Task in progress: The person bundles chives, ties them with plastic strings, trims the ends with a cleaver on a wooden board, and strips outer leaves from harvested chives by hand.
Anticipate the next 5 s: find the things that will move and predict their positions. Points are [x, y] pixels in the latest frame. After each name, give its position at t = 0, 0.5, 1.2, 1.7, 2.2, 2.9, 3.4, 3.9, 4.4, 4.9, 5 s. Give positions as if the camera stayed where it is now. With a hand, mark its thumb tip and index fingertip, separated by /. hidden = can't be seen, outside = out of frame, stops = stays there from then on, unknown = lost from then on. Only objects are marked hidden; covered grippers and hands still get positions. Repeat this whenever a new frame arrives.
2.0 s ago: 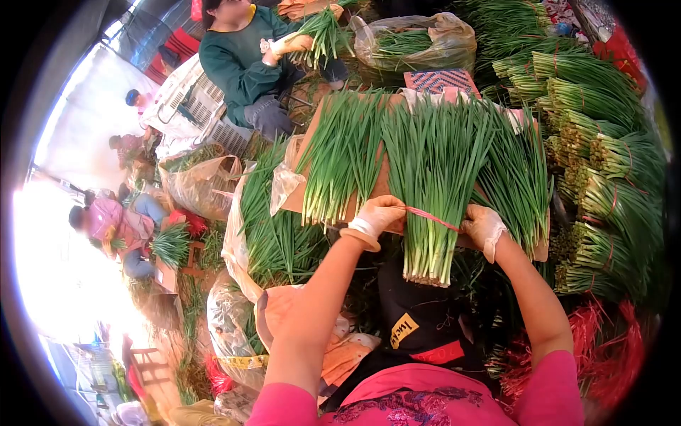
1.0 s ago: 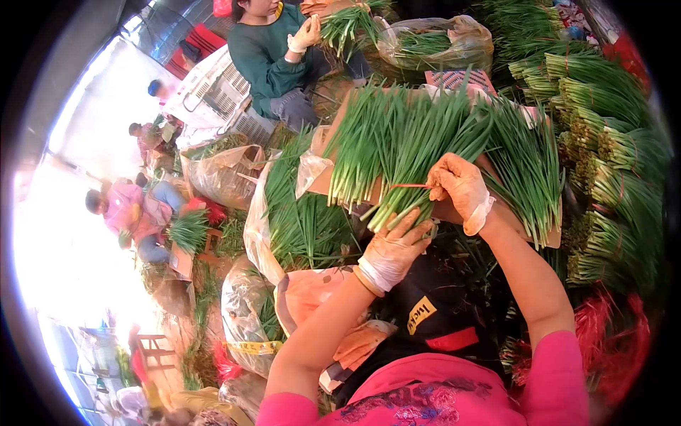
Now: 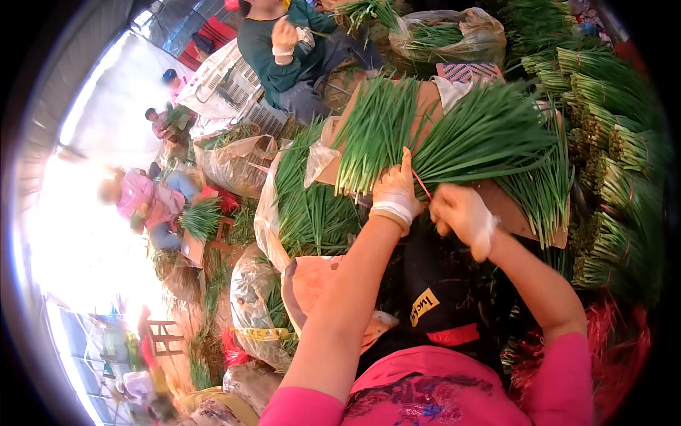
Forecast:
large bundle of chives: [463, 147] [464, 153] [456, 132] [472, 145] [471, 137] [473, 135] [474, 134] [473, 134] stops
red plastic string: [421, 185] [430, 190] [424, 156] hidden hidden hidden [435, 154] [436, 160] [434, 162] stops
left hand: [428, 207]/[405, 150] [416, 211]/[411, 154] [427, 172]/[399, 132] [421, 190]/[421, 145] [438, 192]/[420, 143] unknown
right hand: [438, 201]/[441, 211] [451, 225]/[451, 220] [426, 111]/[423, 121] [418, 183]/[418, 194] [460, 191]/[459, 184] [450, 259]/[455, 255] [460, 170]/[456, 165] [465, 184]/[454, 163] [469, 189]/[458, 161] [459, 194]/[454, 169] [455, 183]/[452, 166]

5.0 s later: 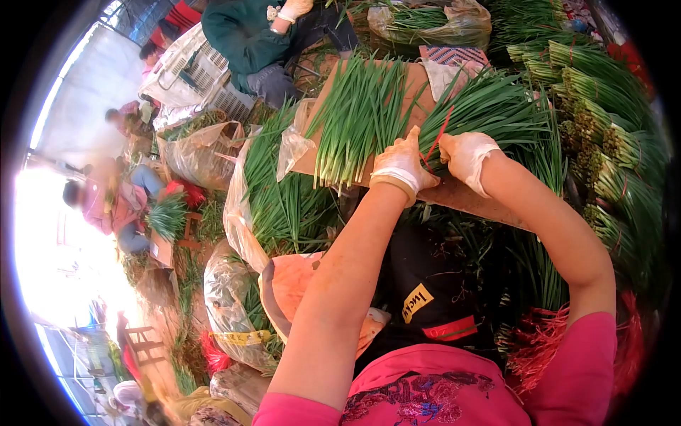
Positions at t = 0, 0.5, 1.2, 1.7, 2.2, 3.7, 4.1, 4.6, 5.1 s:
large bundle of chives: [470, 122] [470, 130] [466, 133] [458, 131] [468, 129] [502, 166] [448, 204] [470, 204] [468, 200]
red plastic string: [429, 152] [429, 150] [429, 168] [427, 169] [424, 167] [484, 230] [438, 265] [470, 263] [466, 265]
left hand: [434, 183]/[411, 129] [434, 184]/[411, 128] [448, 162]/[421, 125] [438, 159]/[413, 131] [445, 158]/[415, 126] [488, 219]/[474, 187] [454, 270]/[431, 233] [466, 240]/[434, 202] [460, 222]/[428, 195]
right hand: [455, 174]/[451, 155] [431, 260]/[433, 253] [445, 194]/[443, 185] [385, 291]/[387, 287] [389, 204]/[385, 214] [489, 236]/[488, 220] [463, 260]/[456, 246] [497, 228]/[479, 220] [531, 222]/[525, 225]

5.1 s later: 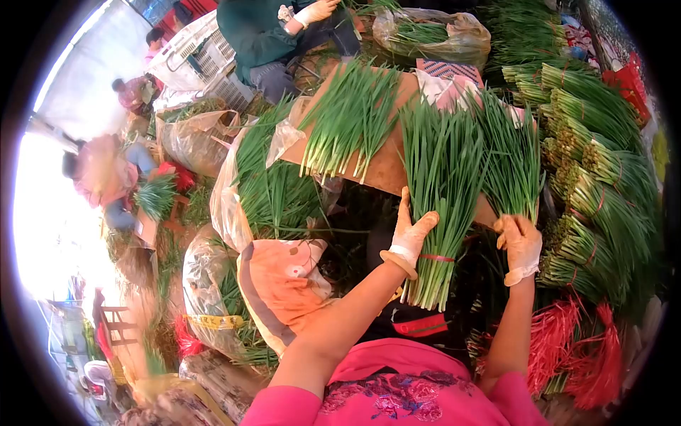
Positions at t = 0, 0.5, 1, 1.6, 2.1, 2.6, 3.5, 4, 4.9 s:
large bundle of chives: [442, 197] [443, 202] [442, 199] [453, 205] [448, 200] [448, 204] [469, 203] [473, 208] [482, 212]
red plastic string: [436, 258] [442, 261] [442, 260] [454, 262] [449, 261] [446, 257] [460, 258] [466, 260] [457, 278]
left hand: [433, 216]/[405, 190] [438, 218]/[411, 190] [439, 218]/[408, 190] [458, 231]/[419, 185] [448, 225]/[418, 184] [425, 233]/[426, 219] [427, 239]/[421, 233] [412, 219]/[414, 210] [468, 231]/[461, 213]
right hand: [500, 219]/[495, 224] [461, 197]/[456, 190] [470, 200]/[461, 184] [435, 158]/[433, 145] [439, 100]/[437, 116] [481, 260]/[477, 242] [498, 247]/[459, 246] [500, 248]/[463, 244] [483, 269]/[450, 255]

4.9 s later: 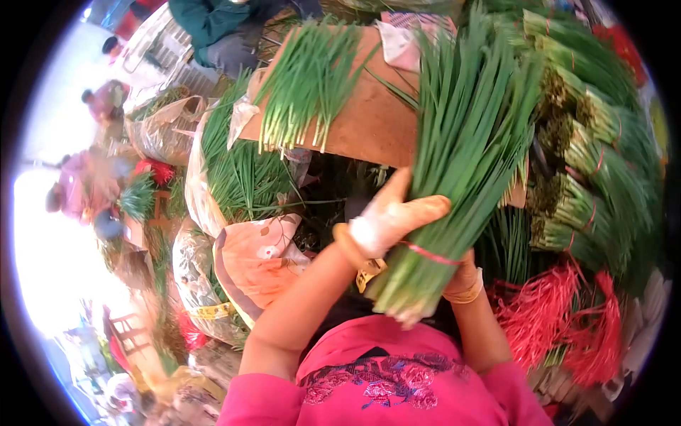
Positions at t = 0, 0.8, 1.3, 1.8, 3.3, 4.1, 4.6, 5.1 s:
large bundle of chives: [458, 176] [410, 194] [405, 208] [397, 205] [360, 200] [394, 208] [266, 195] [280, 222]
red plastic string: [431, 255] [350, 269] [345, 279] hidden [333, 286] [310, 293] [323, 277] [355, 294]
left hand: [438, 201]/[431, 178] [367, 225]/[357, 202] [367, 235]/[354, 203] [373, 259]/[352, 206] [329, 230]/[321, 212] [357, 238]/[353, 209] [245, 212]/[259, 190] [256, 228]/[280, 204]
right hand: [462, 243]/[424, 226] [413, 203]/[413, 178] [569, 197]/[556, 204] [394, 229]/[387, 220] [528, 226]/[521, 242] [553, 160]/[541, 141] [598, 160]/[580, 117] [328, 258]/[315, 241]

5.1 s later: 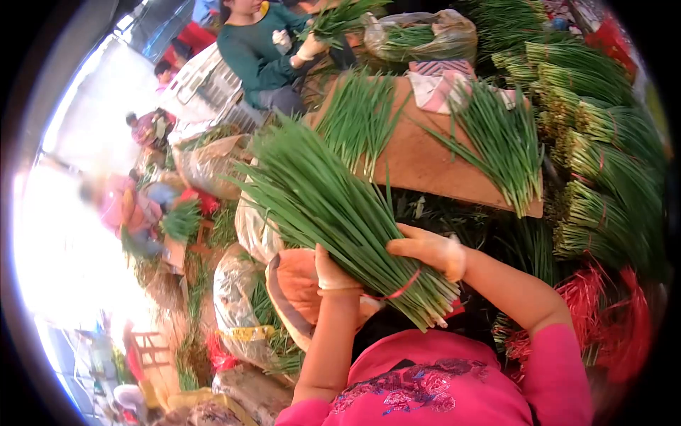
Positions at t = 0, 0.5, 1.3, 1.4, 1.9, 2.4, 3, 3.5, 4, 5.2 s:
large bundle of chives: [346, 224] [374, 156] [392, 148] [392, 146] [390, 149] [392, 136] [369, 167] [367, 187] stops
red plastic string: [405, 284] [433, 132] [433, 141] [431, 140] [424, 140] [406, 112] [384, 144] [372, 148] stops
steel cleaver: hidden hidden [545, 148] [545, 148] [533, 129] [527, 126] [443, 152] [472, 147] [458, 152] [430, 144]
loose pile of dark green chives: [502, 147] [502, 147] [496, 132] [494, 129] [483, 128] stops
left hand: [324, 230]/[344, 213] [241, 213]/[245, 202] [433, 163]/[425, 107] [432, 160]/[427, 108] [424, 159]/[416, 112] [412, 128]/[399, 83] [388, 161]/[377, 114] [439, 176]/[417, 143] [439, 170]/[421, 150] [439, 175]/[423, 154]
right hand: [387, 246]/[373, 241] [410, 172]/[380, 126] [511, 170]/[523, 145] [508, 168]/[520, 141] [520, 142]/[523, 123] [541, 145]/[545, 141] [459, 175]/[452, 158] [488, 174]/[486, 156] [482, 182]/[480, 168] [443, 171]/[447, 170]

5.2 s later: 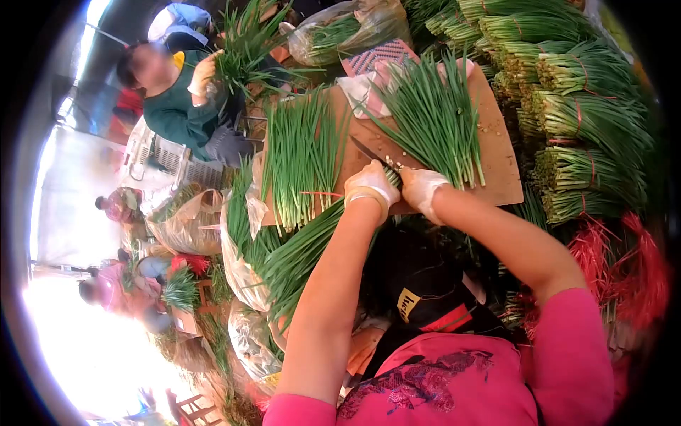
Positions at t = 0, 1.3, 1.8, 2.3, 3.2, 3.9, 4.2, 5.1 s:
large bundle of chives: [325, 234] [317, 325] hidden [593, 44] hidden hidden [557, 63] hidden
red plastic string: [322, 194] [316, 298] [542, 74] [570, 33] hidden hidden hidden hidden
steel cleaver: [381, 160] [409, 166] stops
clear plastic bag of chives: [250, 229] [250, 229] [250, 229] [250, 229] [250, 229] [250, 229] [256, 256] [231, 286]
left hand: [400, 193]/[377, 174] [336, 323]/[222, 219] [349, 321]/[352, 311] [345, 324]/[343, 314] [290, 382]/[286, 373] [289, 346]/[287, 341] [279, 294]/[263, 286] [270, 345]/[263, 346]
right hand: [404, 187]/[408, 182] [322, 315]/[335, 210] unknown

